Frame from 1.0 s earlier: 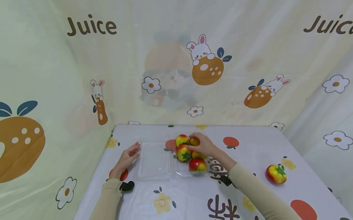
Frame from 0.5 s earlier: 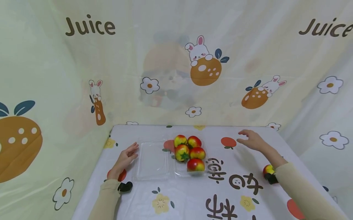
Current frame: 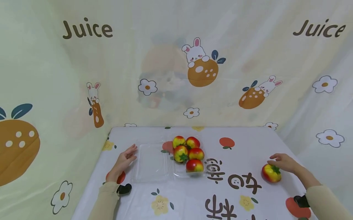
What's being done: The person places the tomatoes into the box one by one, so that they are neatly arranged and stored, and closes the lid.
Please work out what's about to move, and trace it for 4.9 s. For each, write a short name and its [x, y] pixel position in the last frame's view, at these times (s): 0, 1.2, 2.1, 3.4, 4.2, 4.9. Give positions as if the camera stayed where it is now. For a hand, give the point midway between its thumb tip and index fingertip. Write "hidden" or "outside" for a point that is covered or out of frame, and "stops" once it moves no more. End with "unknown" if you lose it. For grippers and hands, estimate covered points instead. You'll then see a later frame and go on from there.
red and yellow tomato: [271, 173] [253, 161] [188, 153] [182, 162] stops
right hand: [271, 158] [254, 154] [192, 147] [183, 161] [186, 163] [193, 151]

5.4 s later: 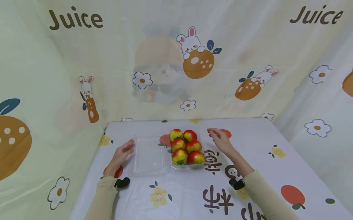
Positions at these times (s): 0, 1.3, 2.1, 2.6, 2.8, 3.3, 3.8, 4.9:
clear plastic box with hinged lid: [168, 153] [168, 153] [169, 152] [171, 150] [172, 149] [179, 146] [186, 145] [188, 144]
left hand: [141, 144] [141, 141] [142, 134] [145, 126] [147, 123] [160, 112] [172, 106] [186, 112]
right hand: [213, 130] [209, 131] [208, 131] [208, 131] [208, 132] [210, 133] [212, 135] [213, 139]

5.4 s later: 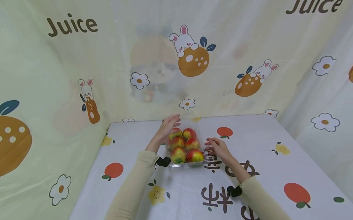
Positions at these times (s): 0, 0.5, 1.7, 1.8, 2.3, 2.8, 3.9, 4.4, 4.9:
left hand: [185, 116] [185, 120] [189, 122] [189, 122] [191, 123] [191, 124] [190, 127] [192, 130] [192, 131]
right hand: [213, 138] [214, 139] [211, 149] [211, 150] [211, 151] [211, 150] [208, 128] [202, 124] [200, 124]

